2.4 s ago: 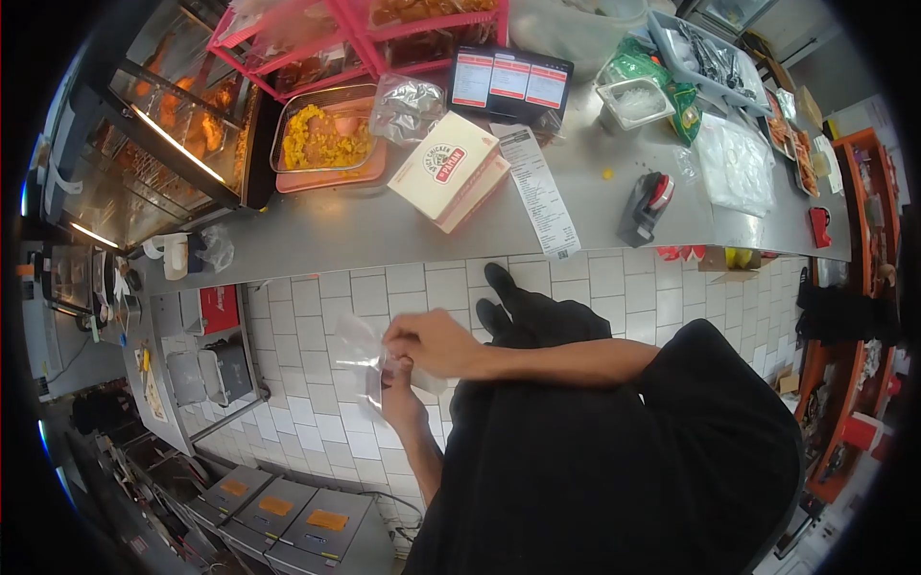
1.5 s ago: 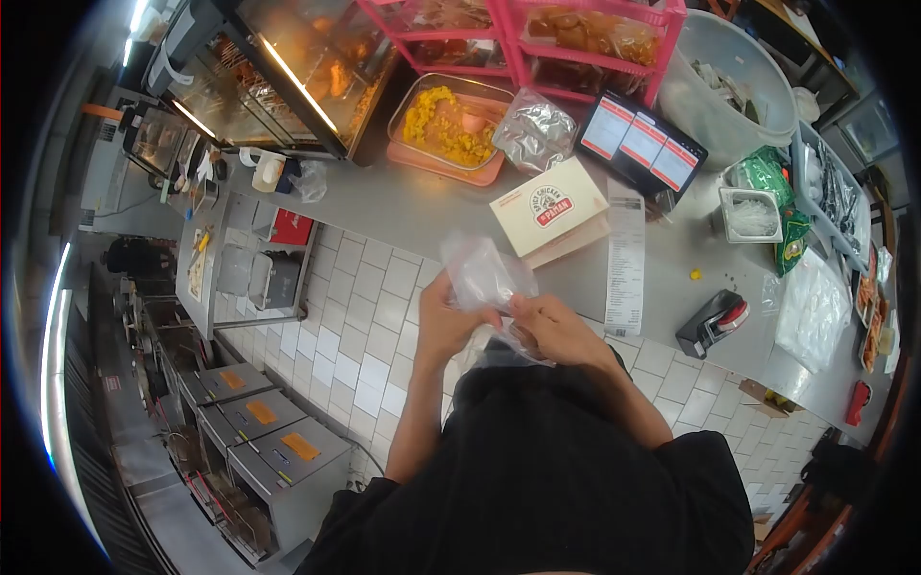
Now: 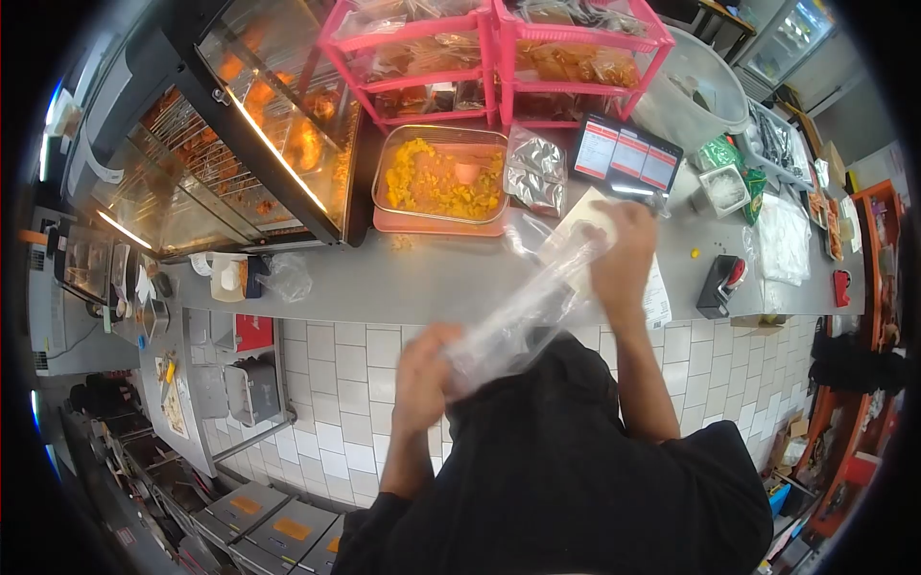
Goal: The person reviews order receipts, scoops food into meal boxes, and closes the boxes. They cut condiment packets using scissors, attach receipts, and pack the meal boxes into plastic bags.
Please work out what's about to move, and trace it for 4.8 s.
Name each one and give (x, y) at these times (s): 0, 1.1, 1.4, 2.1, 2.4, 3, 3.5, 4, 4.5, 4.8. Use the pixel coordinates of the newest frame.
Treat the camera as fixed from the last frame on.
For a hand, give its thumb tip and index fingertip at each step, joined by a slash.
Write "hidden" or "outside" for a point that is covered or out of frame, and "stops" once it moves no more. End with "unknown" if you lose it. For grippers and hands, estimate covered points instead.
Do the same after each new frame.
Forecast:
clear plastic bag: (521, 313) (468, 293) (459, 281) (437, 313) (422, 292) (436, 256) (423, 277) (410, 298) (486, 260) (551, 237)
cream and red meal box: (578, 230) (580, 242) (565, 238) (478, 277) (468, 279) (468, 279) hidden hidden hidden hidden
cream and red meal box: (592, 264) (592, 264) (592, 264) (592, 264) (592, 264) (574, 260) (463, 314) (453, 289) (567, 280) (567, 280)
left hand: (448, 347)/(451, 332) (431, 348)/(411, 302) (429, 341)/(397, 288) (450, 340)/(413, 297) (425, 321)/(391, 276) (410, 304)/(403, 287) (411, 320)/(387, 286) (389, 320)/(377, 289) (439, 265)/(452, 247) (501, 249)/(518, 224)
right hand: (596, 232)/(597, 206) (608, 262)/(570, 210) (595, 264)/(563, 202) (481, 292)/(443, 271) (527, 271)/(504, 243) (594, 264)/(549, 237) (455, 339)/(421, 219) (475, 294)/(466, 263) (585, 305)/(603, 305) (661, 276)/(674, 280)

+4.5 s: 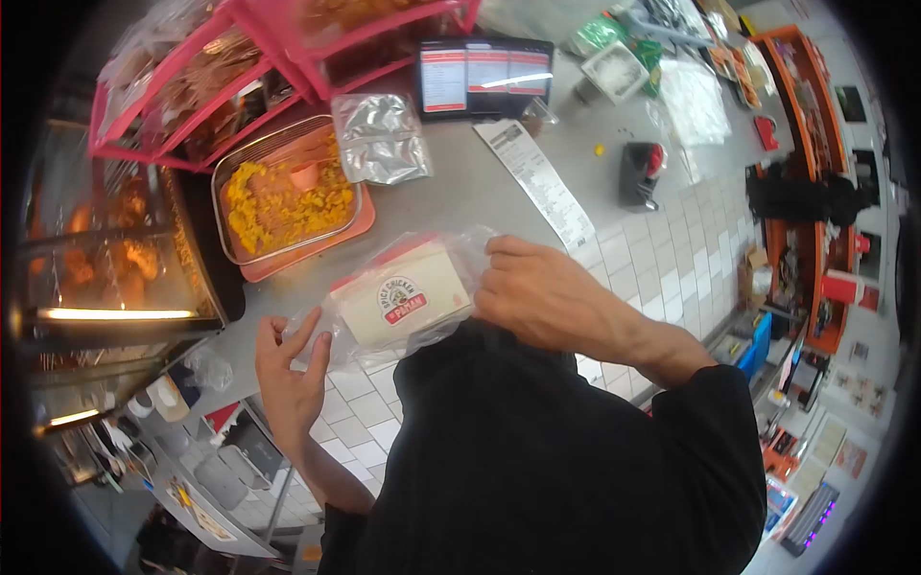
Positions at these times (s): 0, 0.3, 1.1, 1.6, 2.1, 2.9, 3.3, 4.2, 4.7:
clear plastic bag: (353, 319) (401, 286) (480, 214) (506, 195) (500, 202) (488, 205) (452, 262) (396, 294) (379, 286)
clear disposable plastic glove: hidden hidden hidden outside (620, 19) (727, 13) (837, 207) (448, 230) hidden
left hand: (312, 339)/(312, 313) (358, 315)/(360, 281) (441, 251)/(396, 232) (487, 216)/(454, 214) (477, 225)/(446, 222) (463, 240)/(431, 221) (441, 280)/(385, 268) (379, 310)/(341, 285) (379, 341)/(279, 298)
right hand: (488, 319)/(509, 308) (572, 253)/(591, 251) (707, 59)/(704, 55) outside (622, 9)/(623, 6) (743, 18)/(738, 8) (825, 100)/(835, 115) (408, 281)/(401, 269) (598, 218)/(569, 136)

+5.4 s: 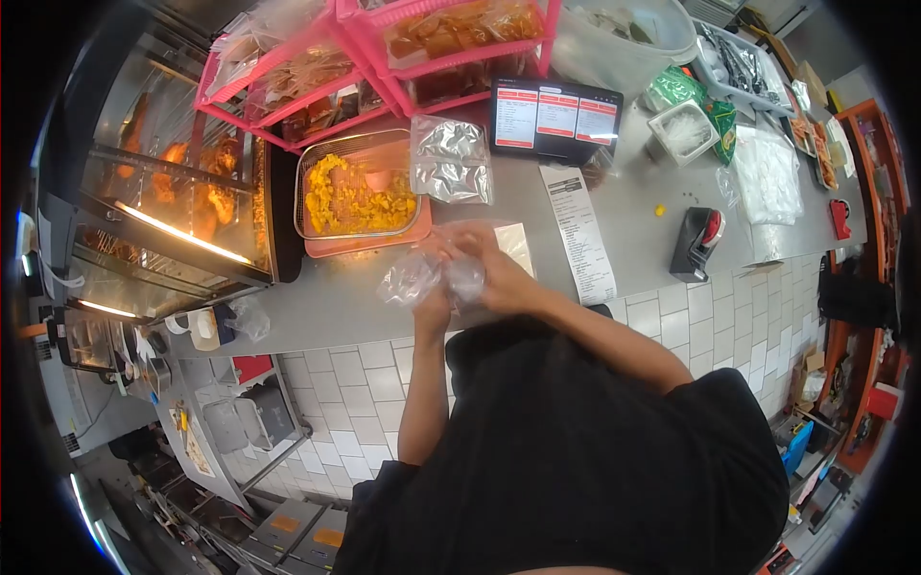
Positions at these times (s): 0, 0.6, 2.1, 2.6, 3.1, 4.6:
clear plastic bag: (429, 276) (433, 262) (399, 182) (438, 299) (494, 299) (428, 292)
cream and red meal box: (501, 254) (501, 254) (382, 153) (476, 283) (528, 282) (459, 281)
left hand: (449, 269)/(447, 266) (500, 316)/(472, 273) (432, 212)/(413, 162) (483, 280)/(480, 243) (527, 291)/(514, 288) (443, 289)/(439, 290)
right hand: (462, 282)/(452, 237) (446, 243)/(436, 243) (588, 314)/(636, 215) (679, 144)/(680, 141) (704, 136)/(708, 138) (476, 305)/(461, 293)

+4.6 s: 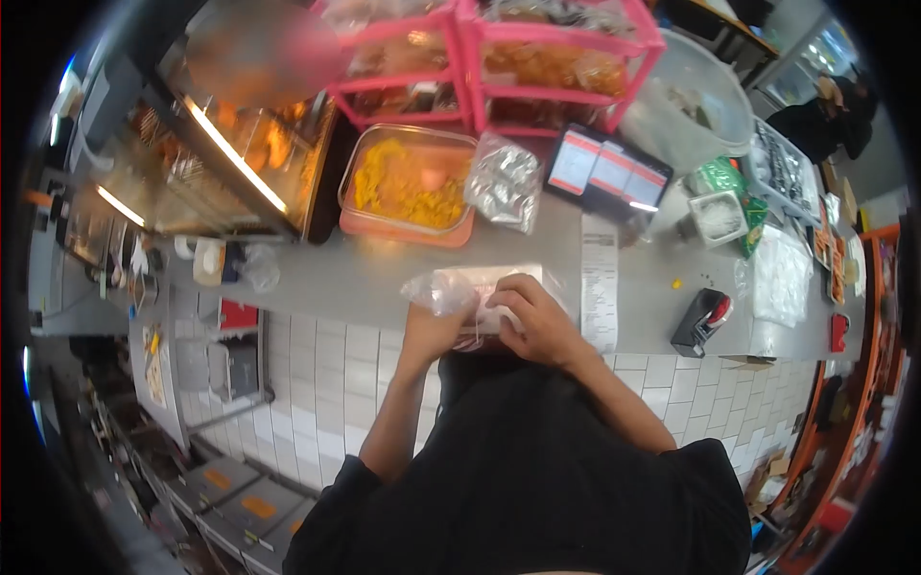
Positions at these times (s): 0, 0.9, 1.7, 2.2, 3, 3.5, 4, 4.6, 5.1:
cream and red meal box: (492, 292) (470, 287) stops
long order receipt: (599, 282) (599, 282) (599, 282) (599, 282) (597, 282) (587, 336) (647, 345) (645, 383) (655, 377)
white zip tie: hidden (476, 328) (485, 306) (487, 321) hidden hidden hidden hidden hidden
piece of red tape: hidden hidden hidden hidden hidden hidden hidden (711, 382) (692, 370)
left hand: (475, 294)/(470, 295) (469, 307)/(464, 300) (475, 323)/(474, 307) (463, 305)/(465, 291) (487, 397)/(494, 380) (609, 296)/(614, 296) (651, 361)/(674, 326) (663, 397)/(674, 387) (678, 385)/(674, 383)
right hand: (503, 317)/(495, 302) (487, 322)/(488, 316) (489, 309)/(487, 301) (556, 237)/(558, 211) (595, 315)/(623, 291) (580, 367)/(581, 353) (710, 331)/(707, 330) (728, 375)/(720, 375) (672, 421)/(659, 424)

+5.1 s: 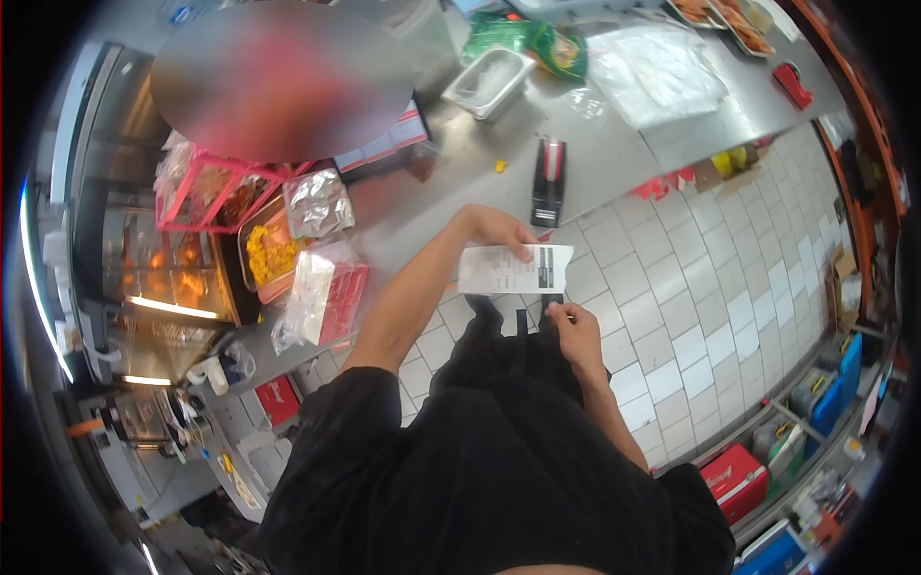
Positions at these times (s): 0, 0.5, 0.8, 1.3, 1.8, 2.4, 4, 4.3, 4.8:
clear plastic bag: (319, 299) (319, 299) (319, 299) (319, 299) (319, 299) (332, 301) (761, 76) hidden hidden
cream and red meal box: (317, 296) (317, 296) (317, 296) (317, 296) (317, 296) (328, 291) (758, 70) hidden hidden
long order receipt: (514, 269) (523, 274) (474, 287) (295, 343) (316, 328) (338, 341) (769, 97) hidden hidden
left hand: (528, 264)/(540, 262) (543, 230)/(523, 206) (450, 272)/(442, 257) (273, 342)/(264, 340) (307, 319)/(305, 312) (329, 337)/(326, 328) (487, 384)/(486, 378) (509, 389)/(510, 384) (452, 419)/(454, 413)
right hand: (553, 304)/(549, 314) (550, 308)/(551, 315) (507, 310)/(517, 316) (315, 353)/(309, 344) (333, 321)/(343, 321) (354, 287)/(347, 266) (778, 69)/(776, 67) (723, 160)/(726, 160) (609, 329)/(605, 328)

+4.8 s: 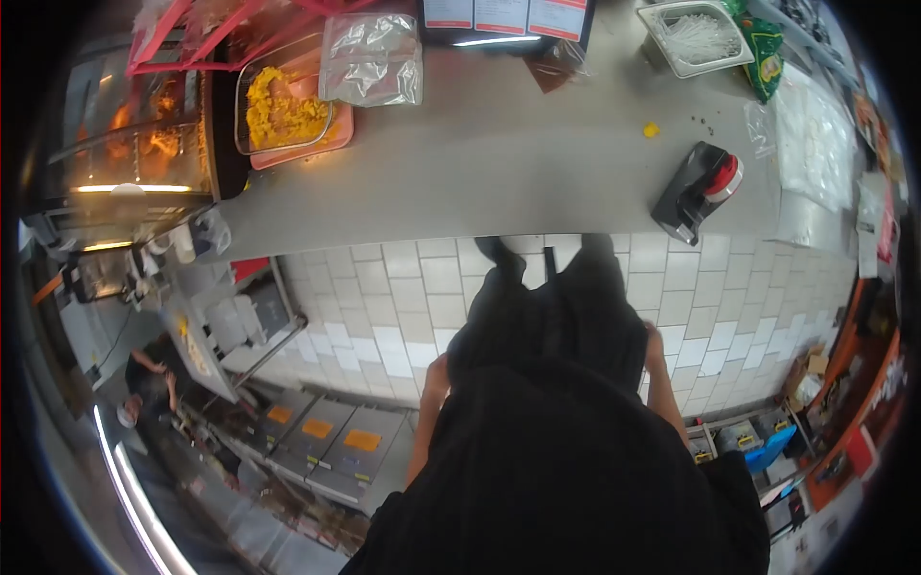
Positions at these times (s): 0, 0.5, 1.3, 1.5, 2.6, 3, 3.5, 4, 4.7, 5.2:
GoFood order receipt: hidden hidden (149, 256) (156, 257) (117, 323) (115, 319) (128, 322) (161, 257) (215, 238) (284, 332)
open meal box with chicken and rice: hidden hidden (198, 232) (198, 232) (202, 251) (204, 259) (298, 258) (419, 184) (440, 169) (440, 169)
left hand: (456, 362)/(459, 354) (341, 366)/(343, 360) (293, 377)/(298, 373) (223, 338)/(227, 334) (120, 316)/(120, 307) (117, 310)/(119, 303) (125, 301)/(135, 296) (147, 246)/(173, 226) (241, 246)/(225, 217) (280, 338)/(256, 305)
right hand: (640, 326)/(634, 321) (439, 270)/(440, 262) (160, 266)/(161, 253) (163, 256)/(166, 246) (186, 252)/(192, 228) (204, 274)/(208, 258) (311, 289)/(326, 257) (468, 202)/(494, 165) outside outside

